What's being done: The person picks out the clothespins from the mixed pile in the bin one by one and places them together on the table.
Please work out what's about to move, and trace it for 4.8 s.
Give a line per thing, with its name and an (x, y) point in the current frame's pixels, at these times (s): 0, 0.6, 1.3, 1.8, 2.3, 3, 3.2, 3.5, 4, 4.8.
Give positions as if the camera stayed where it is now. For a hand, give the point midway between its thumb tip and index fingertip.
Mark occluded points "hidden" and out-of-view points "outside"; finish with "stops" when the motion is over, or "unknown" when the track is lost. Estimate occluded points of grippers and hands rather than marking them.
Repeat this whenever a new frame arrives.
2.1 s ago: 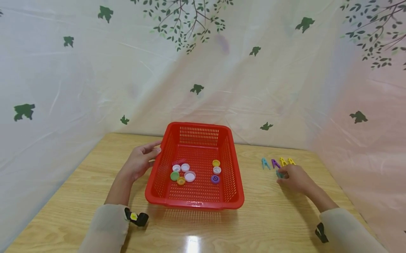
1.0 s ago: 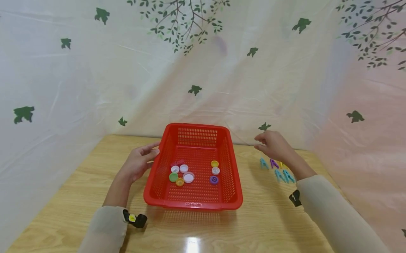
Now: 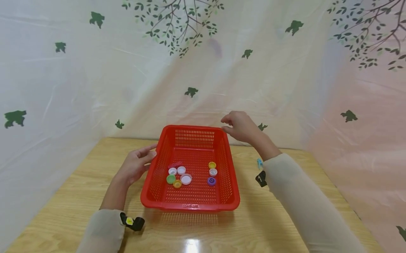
right hand: (222, 126) (198, 128) (180, 148) (178, 157) (178, 162) (178, 164) (178, 165) (179, 166) stops

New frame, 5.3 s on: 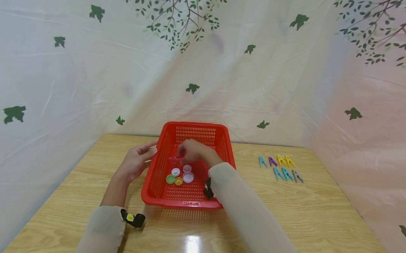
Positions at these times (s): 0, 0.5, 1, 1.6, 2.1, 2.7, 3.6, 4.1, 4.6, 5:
red clothespin: (176, 159) (175, 151) (174, 146) (175, 138) (185, 130) (202, 128) (237, 134) (254, 145) (263, 159) (267, 168)
right hand: (179, 161) (178, 155) (178, 150) (178, 142) (189, 134) (206, 131) (241, 139) (256, 150) (265, 163) (269, 172)

